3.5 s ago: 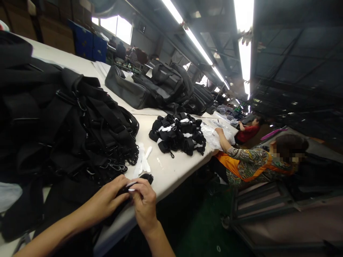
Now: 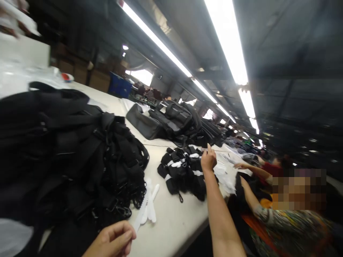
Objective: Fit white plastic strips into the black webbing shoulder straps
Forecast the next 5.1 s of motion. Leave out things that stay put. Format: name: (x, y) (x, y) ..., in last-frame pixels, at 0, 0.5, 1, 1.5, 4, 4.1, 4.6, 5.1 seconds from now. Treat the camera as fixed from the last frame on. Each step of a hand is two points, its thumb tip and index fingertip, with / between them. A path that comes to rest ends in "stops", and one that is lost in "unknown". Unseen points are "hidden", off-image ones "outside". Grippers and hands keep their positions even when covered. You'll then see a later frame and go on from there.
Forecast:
black webbing shoulder strap: hidden hidden hidden (129, 152) outside outside outside (119, 256)
left hand: (134, 228)/(132, 241) (133, 234)/(132, 243) (128, 218)/(124, 231) (129, 220)/(127, 231) (132, 217)/(134, 210) (126, 208)/(128, 205) (118, 210)/(119, 202) (124, 215)/(124, 205)
right hand: (204, 150)/(203, 148) (117, 190)/(113, 186) (97, 181)/(100, 178) (126, 154)/(129, 152) unknown

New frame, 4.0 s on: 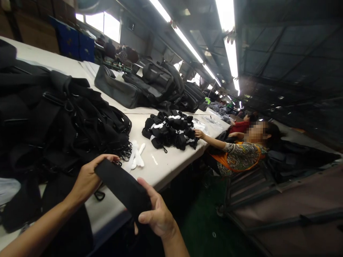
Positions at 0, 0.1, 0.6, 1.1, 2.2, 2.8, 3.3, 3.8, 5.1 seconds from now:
black webbing shoulder strap: (123, 187) (117, 188) (109, 188) (112, 185) (128, 188) (134, 181) (134, 180) (133, 173) (124, 158)
left hand: (117, 162)/(119, 159) (109, 156)/(113, 157) (103, 160)/(104, 156) (108, 161)/(108, 155) (132, 186)/(133, 178) (132, 186)/(133, 173) (131, 202)/(133, 197) (133, 190)/(133, 182) (120, 168)/(123, 161)

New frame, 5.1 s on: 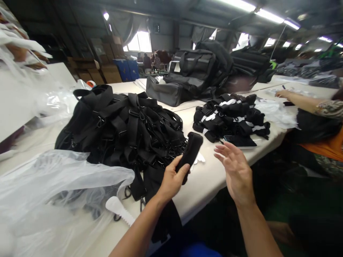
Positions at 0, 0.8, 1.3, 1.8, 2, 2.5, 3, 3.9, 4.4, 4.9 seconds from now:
black webbing shoulder strap: (189, 154) (175, 148) (171, 147) (191, 161) (191, 162) (199, 169) (191, 162) (187, 162) (189, 162) (193, 167)
white plastic strip: hidden (191, 153) (194, 153) (187, 144) (183, 155) (188, 160) (193, 165) (185, 163) (186, 164) (190, 166)
left hand: (189, 164)/(189, 157) (177, 154)/(176, 151) (172, 152)/(173, 151) (189, 171)/(187, 155) (188, 171)/(187, 151) (193, 183)/(185, 151) (188, 172)/(175, 147) (188, 168)/(187, 156) (189, 169)/(189, 163) unknown
right hand: (227, 159)/(227, 144) (188, 146)/(194, 142) (196, 138)/(198, 144) (188, 152)/(185, 147) (187, 156)/(184, 149) (186, 159)/(186, 159) (188, 158)/(186, 156) (193, 170)/(194, 170) (195, 172)/(194, 171) (196, 176)/(195, 176)

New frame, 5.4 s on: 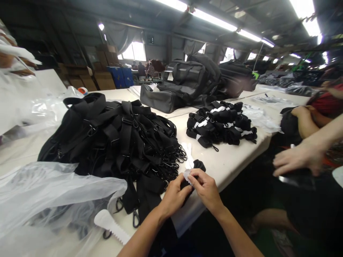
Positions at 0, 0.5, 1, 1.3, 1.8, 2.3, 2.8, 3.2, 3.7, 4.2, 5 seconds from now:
black webbing shoulder strap: (192, 178) (187, 187) (184, 191) (183, 191) (183, 191) (184, 190) (188, 183) (186, 187) (213, 154) (209, 117) hidden
white plastic strip: (188, 175) (186, 176) (182, 175) (182, 174) (186, 176) (185, 178) (186, 179) (185, 180) (209, 149) (202, 122) hidden
left hand: (192, 185)/(193, 178) (184, 174)/(185, 180) (180, 173)/(183, 179) (181, 176)/(184, 179) (185, 177)/(185, 182) (186, 176)/(183, 178) (185, 177)/(183, 180) (181, 172)/(179, 177) (181, 169)/(179, 172) stops
right hand: (190, 176)/(189, 178) (186, 175)/(189, 179) (182, 175)/(186, 180) (182, 174)/(185, 180) (186, 176)/(185, 178) (187, 177)/(185, 180) (187, 173)/(186, 183) (188, 176)/(191, 184) (215, 146)/(218, 138) (209, 106)/(206, 107) (162, 124)/(162, 127)

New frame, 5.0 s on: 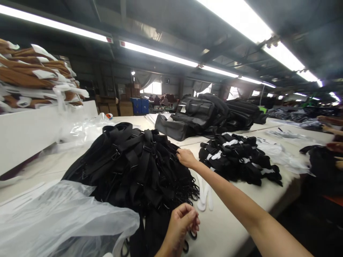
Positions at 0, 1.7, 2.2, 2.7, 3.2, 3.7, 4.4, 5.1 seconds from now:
black webbing shoulder strap: (175, 153) (214, 241) outside outside outside (265, 242) (228, 233) (224, 235)
right hand: (177, 153)/(177, 157) outside outside/(342, 237) outside/(323, 193) (273, 234)/(256, 210) (255, 231)/(242, 224) (234, 253)/(215, 239) outside/(212, 247)

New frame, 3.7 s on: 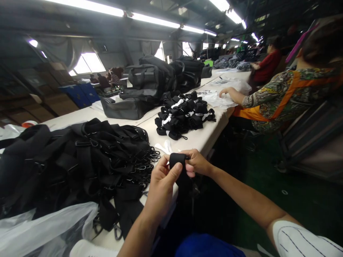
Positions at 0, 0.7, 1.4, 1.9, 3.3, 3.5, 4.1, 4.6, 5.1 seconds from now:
black webbing shoulder strap: (178, 166) (161, 173) (159, 176) (157, 173) (187, 170) (186, 164) (133, 166) (134, 168) (135, 168)
left hand: (183, 165)/(182, 164) (154, 150)/(152, 145) (152, 152)/(147, 148) (149, 149)/(144, 145) (187, 186)/(181, 161) (185, 178)/(183, 162) (137, 164)/(139, 161) (137, 165)/(141, 163) (132, 164)/(142, 164)
right hand: (178, 162)/(175, 162) (171, 181)/(163, 180) (168, 188)/(161, 185) (171, 203)/(166, 191) (188, 154)/(185, 151) (186, 148)/(185, 146) (166, 163)/(163, 158) (159, 150)/(165, 154) (169, 149)/(171, 146)

